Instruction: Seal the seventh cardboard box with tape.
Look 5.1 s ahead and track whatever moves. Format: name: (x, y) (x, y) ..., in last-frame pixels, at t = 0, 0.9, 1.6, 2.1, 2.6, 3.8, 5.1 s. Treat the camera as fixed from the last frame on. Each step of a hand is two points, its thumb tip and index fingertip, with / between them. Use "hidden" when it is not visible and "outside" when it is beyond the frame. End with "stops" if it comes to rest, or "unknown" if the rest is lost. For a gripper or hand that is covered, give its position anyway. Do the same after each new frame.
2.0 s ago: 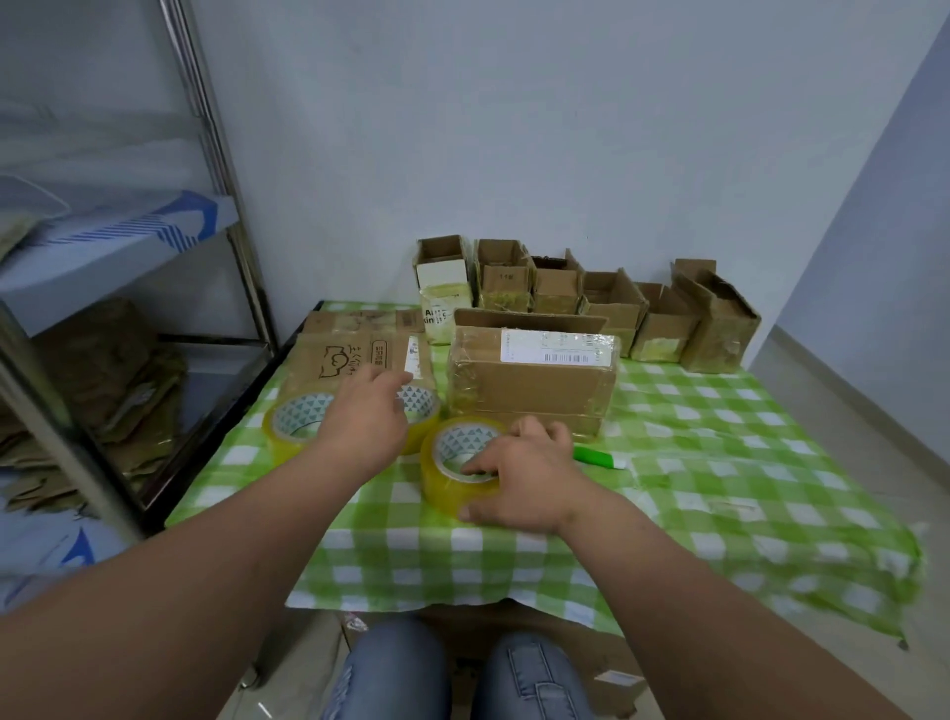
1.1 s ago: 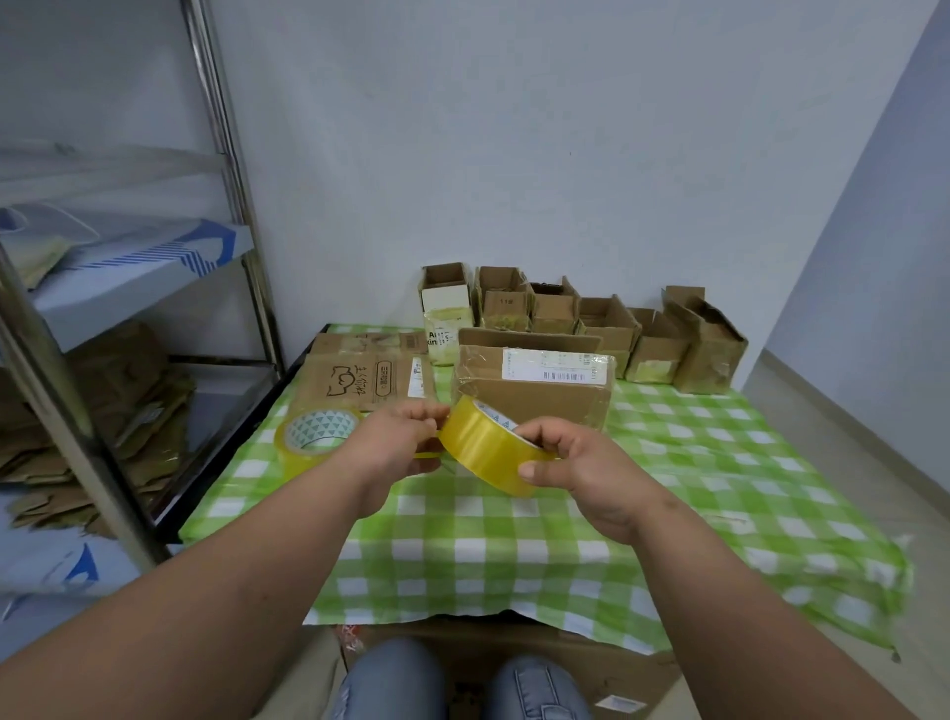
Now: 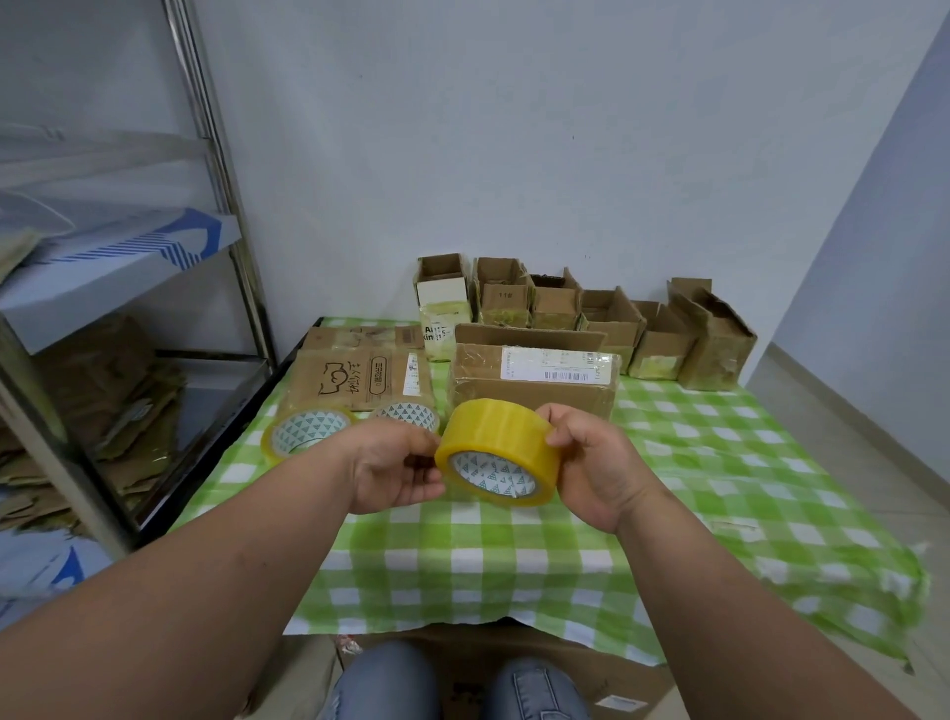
yellow packing tape roll: (499, 451) (549, 449) (628, 311) (619, 329) (615, 324) (601, 334) (598, 328)
left hand: (438, 453)/(446, 456) (408, 361)/(416, 370) (434, 275)/(447, 281) (450, 311)/(457, 319) (440, 324)/(448, 335) (423, 363)/(429, 359) (479, 351)/(470, 354)
right hand: (545, 443)/(541, 441) (530, 414)/(553, 433) (613, 266)/(624, 285) (592, 289)/(608, 305) (579, 284)/(606, 293) (618, 305)/(621, 312) (611, 308)/(613, 313)

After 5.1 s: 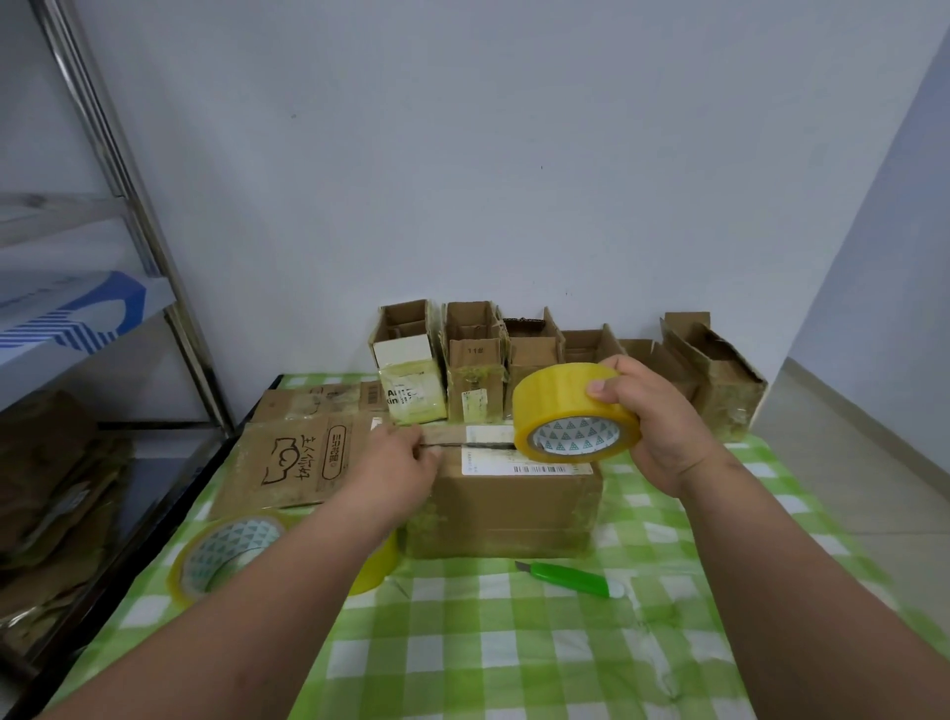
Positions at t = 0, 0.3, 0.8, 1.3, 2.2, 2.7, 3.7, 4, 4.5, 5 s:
yellow packing tape roll: (574, 414) (576, 413) (581, 409) (661, 446) (640, 490) (636, 489) (638, 493) (657, 516) (603, 648) (523, 682)
cardboard box with white shipping label: (500, 491) (505, 494) (508, 489) (515, 485) (514, 484) (513, 483) (501, 482) (503, 471) (485, 532) (461, 524)
left hand: (437, 436)/(429, 435) (501, 486)/(446, 396) (498, 485)/(452, 399) (492, 482)/(450, 401) (511, 496)/(487, 413) (520, 493)/(513, 419) (480, 469)/(436, 400) (474, 439)/(448, 375) (471, 489)/(474, 454) (483, 553)/(482, 467)
right hand: (588, 393)/(594, 391) (588, 397)/(591, 393) (583, 371)/(601, 380) (636, 397)/(652, 418) (564, 426)/(591, 442) (579, 424)/(588, 437) (593, 493)/(579, 444) (609, 482)/(600, 442) (571, 590)/(552, 540) (486, 643)/(503, 571)

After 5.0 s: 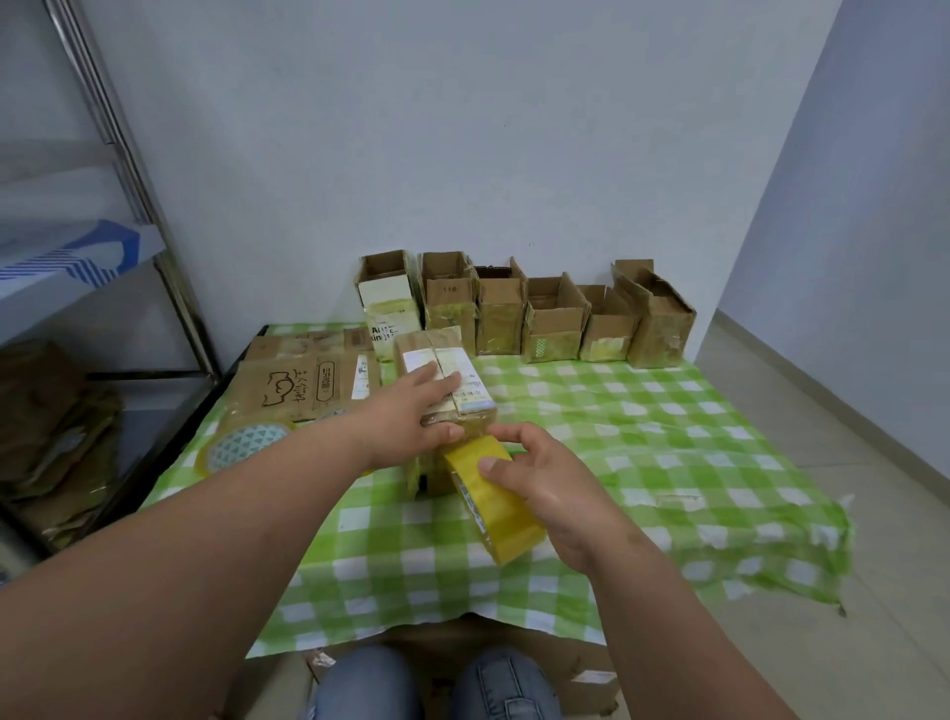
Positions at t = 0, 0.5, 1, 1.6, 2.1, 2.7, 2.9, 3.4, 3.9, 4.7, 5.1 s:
yellow packing tape roll: (494, 497) (474, 487) (474, 487) (474, 490) (476, 489) (476, 484) (476, 484) (474, 483) (475, 485) stops
cardboard box with white shipping label: (444, 404) (448, 386) (442, 382) (442, 374) stops
green utility knife: (531, 462) (531, 462) (528, 463) (524, 465) (533, 417) (487, 417) (486, 420) (476, 416) (498, 417) hidden hidden
left hand: (462, 428)/(459, 369) (456, 397)/(453, 351) (452, 409)/(430, 376) (449, 416)/(412, 404) (471, 440)/(443, 426) (480, 454)/(452, 428) (481, 453)/(451, 430) (478, 445)/(455, 426) (479, 443)/(456, 433) (473, 458)/(459, 433) (474, 469)/(454, 433)
right hand: (466, 462)/(478, 433) (475, 498)/(480, 443) (502, 490)/(491, 458) (524, 463)/(518, 447) (536, 419)/(531, 416) (493, 412)/(476, 415) (494, 413)/(478, 416) (486, 405)/(472, 414) (507, 408)/(493, 415) (478, 421)/(474, 430) (466, 433)/(463, 431)

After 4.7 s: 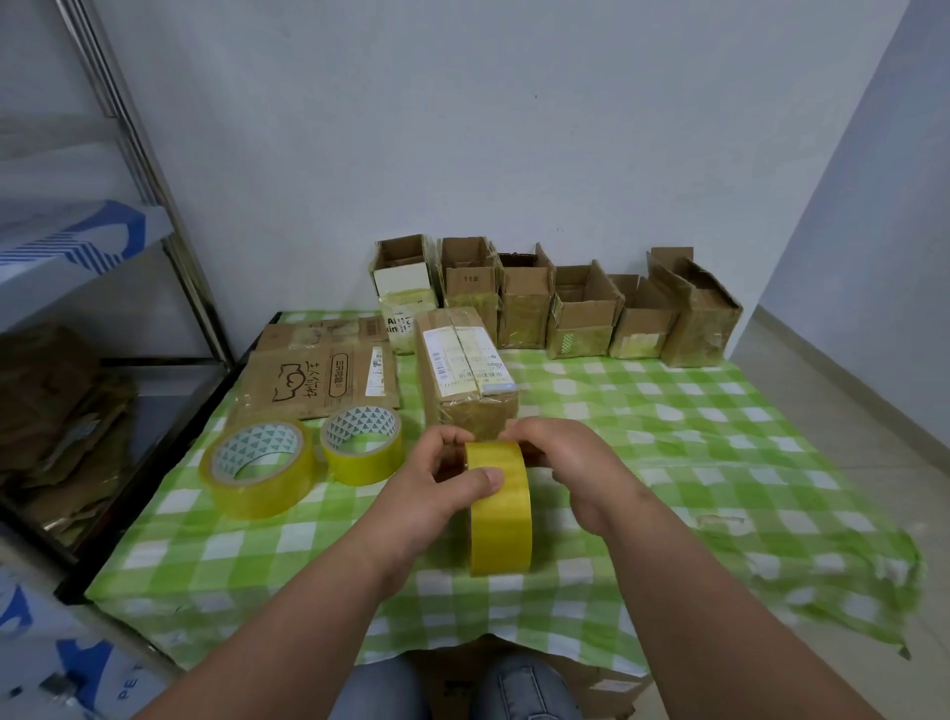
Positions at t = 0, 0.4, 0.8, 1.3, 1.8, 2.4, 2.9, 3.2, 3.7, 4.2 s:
yellow packing tape roll: (499, 506) (498, 511) (497, 510) (501, 494) (518, 481) (502, 493) (509, 513) (500, 505) (487, 457) (557, 431)
left hand: (497, 474)/(482, 445) (499, 490)/(476, 444) (503, 487)/(484, 443) (495, 400)/(489, 346) (485, 426)/(494, 363) (468, 376)/(470, 331) (509, 435)/(502, 436) (480, 417)/(475, 429) (410, 400)/(413, 412) (363, 363)/(363, 367)
right hand: (502, 429)/(497, 438) (489, 443)/(485, 440) (502, 415)/(492, 426) (533, 403)/(526, 417) (539, 393)/(535, 406) (517, 407)/(510, 414) (510, 414)/(517, 377) (498, 431)/(537, 361) (507, 512)/(500, 474) (562, 448)/(564, 380)

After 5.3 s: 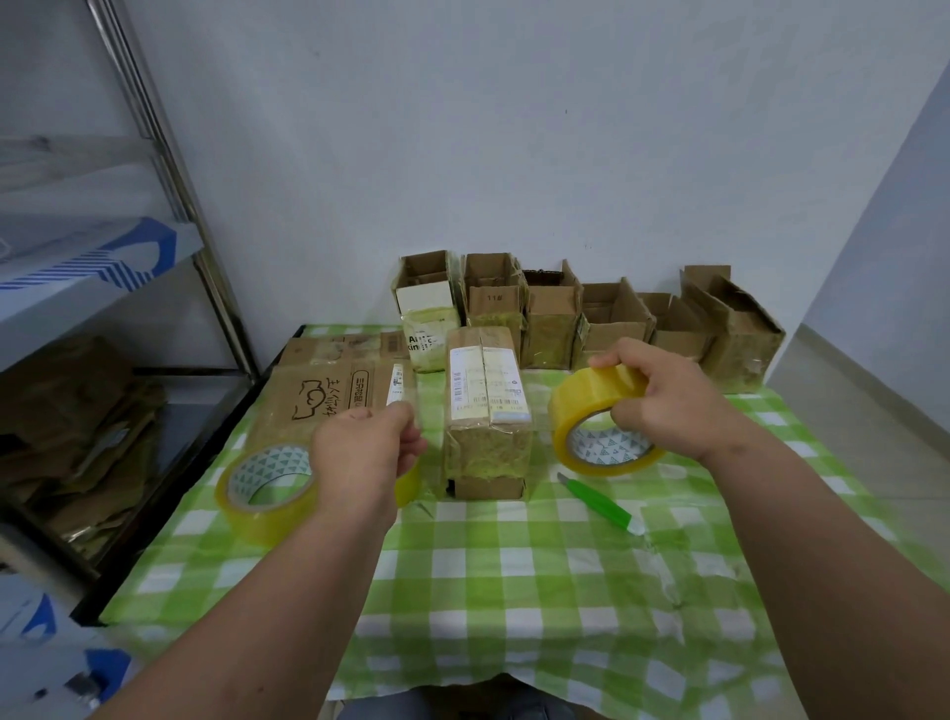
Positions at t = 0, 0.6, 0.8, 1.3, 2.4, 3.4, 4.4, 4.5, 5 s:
yellow packing tape roll: (606, 423) (585, 445) (584, 443) (579, 450) (561, 471) stops
left hand: (408, 419)/(406, 424) (442, 451)/(430, 464) (439, 442)/(425, 464) (431, 416)/(445, 414) (464, 428)/(465, 391) (459, 431)/(464, 393) (422, 450)/(457, 398) (432, 450)/(458, 397) (451, 443)/(453, 397)
right hand: (617, 415)/(588, 371) (581, 435)/(558, 391) (580, 431)/(554, 387) (578, 437)/(554, 395) (506, 429)/(524, 418) (508, 425)/(519, 430) (515, 431)/(516, 428) stops

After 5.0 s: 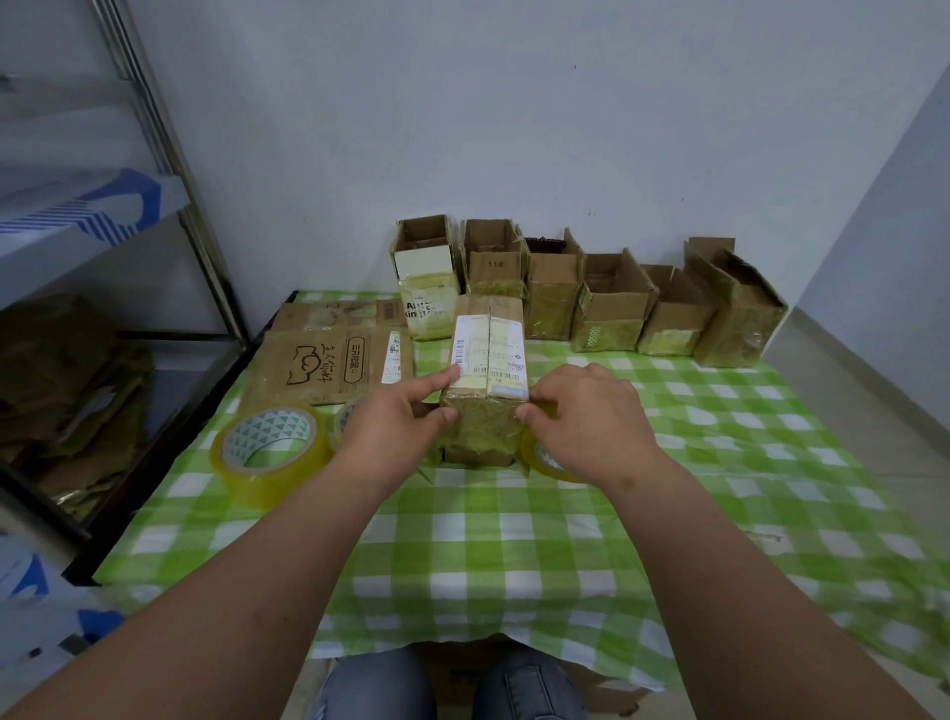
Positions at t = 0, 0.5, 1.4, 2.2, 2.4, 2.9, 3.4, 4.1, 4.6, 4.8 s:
yellow packing tape roll: (564, 439) (568, 439) (508, 474) (480, 478) (486, 480) stops
cardboard box with white shipping label: (485, 382) (488, 382) (532, 372) (526, 373) (526, 375) (520, 371) stops
green utility knife: (612, 480) (612, 480) (612, 480) (612, 480) (612, 480) (600, 464) (591, 454) (504, 409) (489, 407) (511, 404)
left hand: (452, 408)/(455, 362) (456, 413)/(461, 368) (490, 394)/(462, 341) (465, 368)/(463, 337) (464, 368)/(443, 327) (470, 404)/(452, 423) (490, 423)/(468, 426) (499, 434)/(469, 415) (502, 434)/(470, 416) (494, 433)/(469, 422)
right hand: (517, 397)/(519, 398) (527, 407)/(528, 375) (508, 459)/(519, 407) (485, 497)/(479, 464) (495, 496)/(488, 464) (543, 462)/(537, 451) (605, 461)/(594, 444) (506, 396)/(495, 397) (492, 393)/(490, 408) (517, 390)/(517, 413)

